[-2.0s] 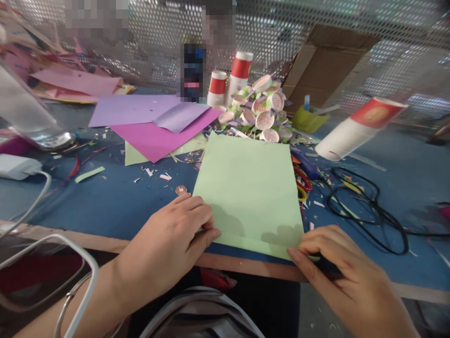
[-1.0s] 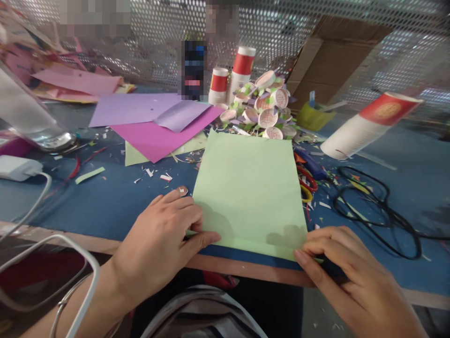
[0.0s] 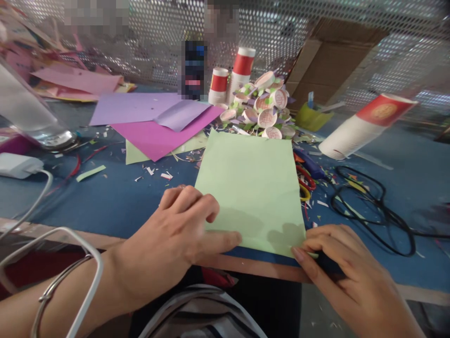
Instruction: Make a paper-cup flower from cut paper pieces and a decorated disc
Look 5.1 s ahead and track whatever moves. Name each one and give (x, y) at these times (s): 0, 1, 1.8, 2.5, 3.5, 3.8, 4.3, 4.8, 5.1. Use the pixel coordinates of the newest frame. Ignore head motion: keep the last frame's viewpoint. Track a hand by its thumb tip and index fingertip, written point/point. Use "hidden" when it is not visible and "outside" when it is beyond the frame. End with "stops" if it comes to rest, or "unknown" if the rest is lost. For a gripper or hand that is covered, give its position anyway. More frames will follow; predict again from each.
light green paper sheet: (249, 191) (248, 190) (248, 191) (247, 190) (249, 191) (251, 191) (232, 180) (230, 184) (230, 184)
left hand: (206, 231)/(239, 238) (238, 271)/(257, 245) (251, 272)/(259, 249) (245, 275)/(267, 245) unknown
right hand: (296, 250)/(301, 256) (299, 252)/(303, 254) (308, 257)/(279, 252) (340, 276)/(314, 260) (326, 274)/(307, 257) (321, 262)/(309, 251) (337, 235)/(333, 241) (323, 204)/(323, 209) (306, 189)/(306, 192)

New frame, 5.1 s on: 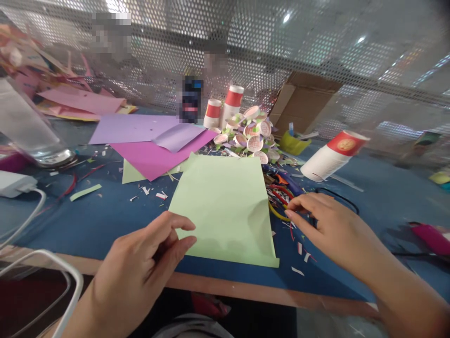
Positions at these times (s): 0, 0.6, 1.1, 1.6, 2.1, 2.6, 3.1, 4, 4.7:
light green paper sheet: (223, 207) (218, 203) (213, 193) (213, 182) (219, 204) (214, 206) (214, 206) (214, 206) (213, 211)
scissors with yellow and red handles: (280, 202) (280, 202) (278, 201) (285, 199) (314, 222) (296, 242) (303, 291) (324, 306) (317, 285)
left hand: (187, 236)/(189, 230) (201, 246)/(214, 224) (201, 236)/(205, 241) (186, 224)/(186, 228) (204, 251)/(204, 252) (251, 270)/(269, 258) outside/(302, 329) (299, 279)/(292, 280) (243, 258)/(239, 271)
right hand: (290, 210)/(291, 213) (262, 207)/(261, 203) (278, 198)/(275, 195) (283, 203)/(283, 195) (300, 225)/(316, 196) (285, 257)/(296, 217) (306, 315)/(299, 266) (304, 314)/(305, 336) (307, 284)/(323, 314)

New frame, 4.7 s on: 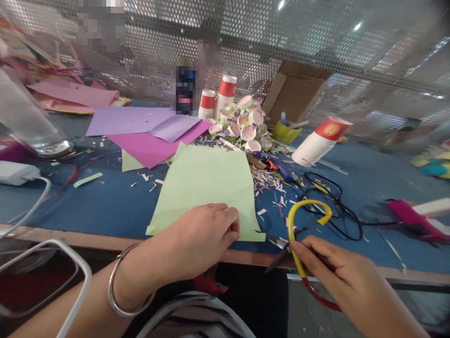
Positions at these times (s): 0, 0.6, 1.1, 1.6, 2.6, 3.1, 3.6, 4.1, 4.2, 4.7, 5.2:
light green paper sheet: (208, 190) (211, 195) (213, 199) (212, 200) (212, 202) stops
scissors with yellow and red handles: (298, 246) (295, 255) hidden hidden (277, 252) (276, 256) (275, 255) (275, 255) (274, 255) (271, 254) (270, 254)
left hand: (235, 229)/(233, 239) (236, 245)/(263, 249) (234, 249)/(264, 247) (238, 252)/(268, 251) (244, 255)/(264, 246) (249, 263)/(259, 252) (245, 260)/(266, 250) (244, 255)/(263, 240) (239, 248)/(257, 237) (230, 260)/(254, 252) (230, 259)/(252, 249)
right hand: (290, 247)/(303, 271) (290, 261)/(302, 283) unknown

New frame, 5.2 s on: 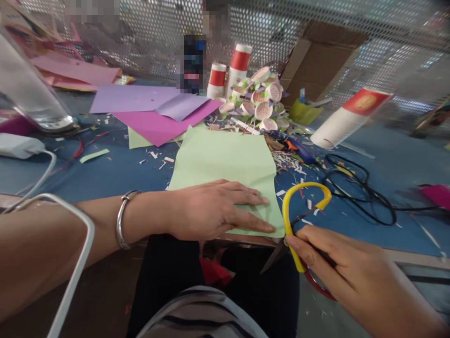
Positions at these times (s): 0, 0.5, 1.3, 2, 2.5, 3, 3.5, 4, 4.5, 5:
light green paper sheet: (225, 177) (224, 176) (224, 176) (225, 176) (225, 175) (235, 170) (234, 171) (234, 171) (235, 171) (238, 173)
scissors with yellow and red handles: (292, 235) (286, 232) (277, 231) (275, 230) (270, 229) (274, 224) (277, 220) (272, 220) (269, 219) (275, 222)
left hand: (250, 237)/(272, 229) (251, 241)/(272, 230) (250, 240)/(268, 229) (229, 227)/(254, 225) (229, 230)/(253, 225) (245, 214)/(265, 212) (247, 218)/(266, 211) (247, 219)/(264, 210) (250, 220)/(264, 213) (228, 217)/(248, 204)
right hand: (288, 245)/(292, 252) (282, 242)/(297, 262) (273, 239)/(287, 259) (272, 240)/(279, 250) (269, 239)/(276, 251) unknown

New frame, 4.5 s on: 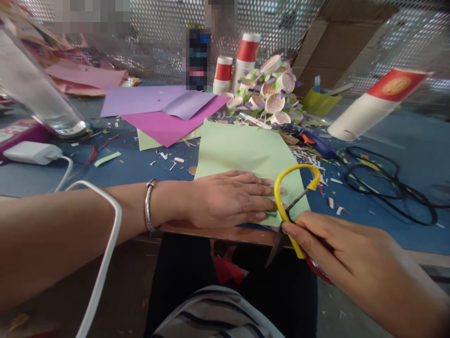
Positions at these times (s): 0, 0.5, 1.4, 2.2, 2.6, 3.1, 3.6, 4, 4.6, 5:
scissors with yellow and red handles: (288, 221) (300, 227) (298, 226) (297, 226) (296, 224) (296, 225) (296, 227) (291, 230) (311, 229) (300, 225)
left hand: (267, 221)/(281, 214) (243, 219)/(263, 204) (250, 223)/(266, 213) (252, 233)/(270, 223) (249, 231)/(271, 221) (246, 227)/(272, 215) (246, 223)/(273, 215) (245, 223)/(271, 215) (250, 218)/(245, 220) (250, 222)/(244, 221)
right hand: (288, 230)/(299, 247) (297, 232)/(302, 244) (296, 232)/(297, 241) (297, 238)/(297, 239) (295, 234)/(297, 242) (295, 227)/(293, 237) (295, 227)/(296, 242) (291, 236)/(302, 259) (313, 232)/(311, 242) (298, 229)/(300, 240)

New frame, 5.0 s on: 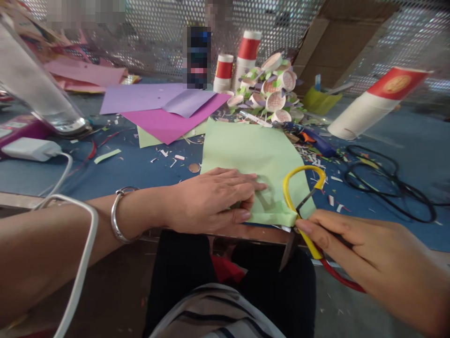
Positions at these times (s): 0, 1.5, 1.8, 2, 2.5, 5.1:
light green paper sheet: (253, 170) (264, 117) (274, 48) (266, 56) (258, 100) (250, 163)
scissors with yellow and red handles: (301, 221) (360, 169) (370, 164) (363, 161) (388, 140) (388, 140)
left hand: (250, 218)/(244, 218) (232, 151)/(236, 148) (254, 140)/(247, 127) (217, 132)/(215, 129) (216, 137)/(214, 139) (250, 202)/(242, 204)
right hand: (298, 226)/(300, 237) (343, 163)/(346, 180) (355, 149)/(365, 168) (360, 144)/(365, 155) (256, 149)/(256, 151) unknown

